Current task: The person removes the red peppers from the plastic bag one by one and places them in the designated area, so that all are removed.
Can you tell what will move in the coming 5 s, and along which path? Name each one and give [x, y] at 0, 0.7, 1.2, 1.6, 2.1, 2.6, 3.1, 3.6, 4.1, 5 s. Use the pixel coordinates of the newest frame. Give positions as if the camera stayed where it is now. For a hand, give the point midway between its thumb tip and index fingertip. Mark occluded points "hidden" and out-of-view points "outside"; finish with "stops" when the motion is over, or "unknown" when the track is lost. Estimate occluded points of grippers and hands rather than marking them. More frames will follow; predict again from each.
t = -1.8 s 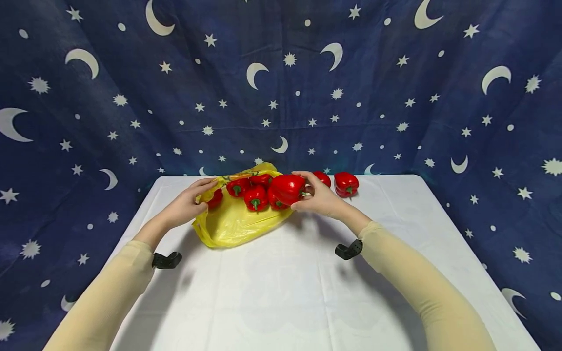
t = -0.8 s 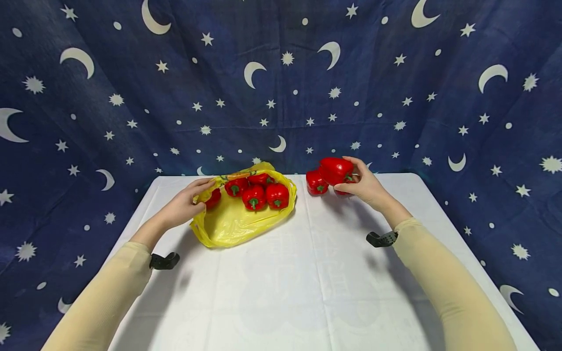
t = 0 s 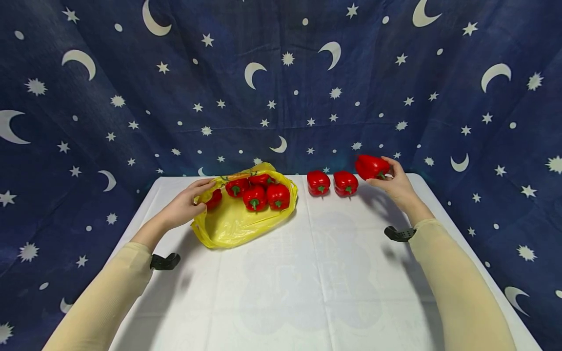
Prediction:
red bell pepper: [371, 168] [376, 176] [375, 180] [375, 182] [374, 183] stops
right hand: [379, 168] [382, 175] [381, 181] [379, 181] [379, 182] [379, 183] [388, 177] [386, 166] [340, 176] [278, 192]

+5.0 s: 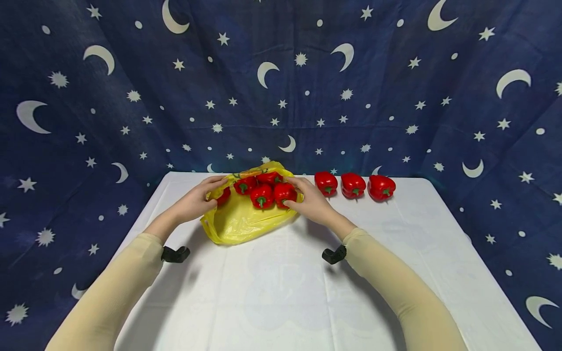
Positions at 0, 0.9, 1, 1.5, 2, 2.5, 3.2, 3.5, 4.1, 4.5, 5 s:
red bell pepper: [284, 195] [282, 197] [282, 199] [279, 210] [279, 207] [281, 208] [282, 208] [281, 208] [281, 205] [285, 199] [299, 192]
right hand: [286, 191] [285, 198] [286, 200] [285, 208] [281, 208] [283, 208] [282, 209] [281, 210] [282, 208] [285, 200] [301, 194]

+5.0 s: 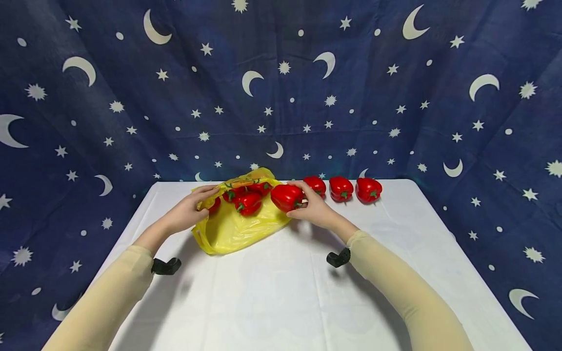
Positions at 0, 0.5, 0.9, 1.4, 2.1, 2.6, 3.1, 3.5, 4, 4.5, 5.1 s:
red bell pepper: [287, 197] [312, 189] [335, 184] [363, 178] [393, 177] [401, 184] [400, 190] stops
right hand: [289, 199] [315, 191] [338, 185] [368, 178] [399, 176] [408, 183] [406, 190] [404, 190] [404, 189] [407, 190] [414, 194]

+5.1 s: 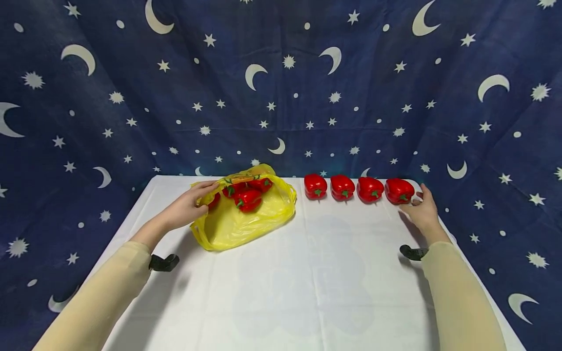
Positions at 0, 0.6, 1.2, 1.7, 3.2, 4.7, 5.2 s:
right hand: [417, 196] [412, 179] [355, 180] [304, 194] [248, 198] [247, 203] [250, 204]

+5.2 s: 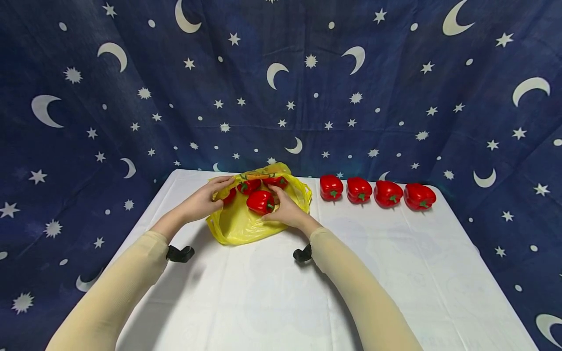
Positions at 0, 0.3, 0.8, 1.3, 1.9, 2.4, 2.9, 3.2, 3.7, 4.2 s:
red bell pepper: [261, 202] [261, 202] [261, 201] [261, 202] [273, 202] [296, 206] [319, 211] [328, 213] [335, 214] [337, 215]
right hand: [266, 201] [264, 201] [263, 200] [264, 202] [276, 202] [298, 205] [322, 212] [330, 214] [337, 215] [338, 217]

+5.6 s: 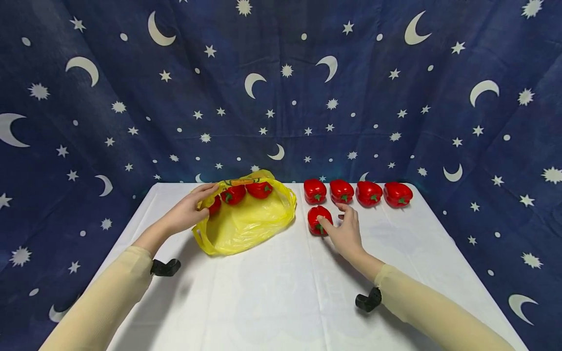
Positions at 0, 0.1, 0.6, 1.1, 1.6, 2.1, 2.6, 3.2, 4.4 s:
right hand: [330, 212] [330, 208] [311, 209] [285, 210] [249, 211] [225, 206] [218, 199] [210, 199] [219, 206]

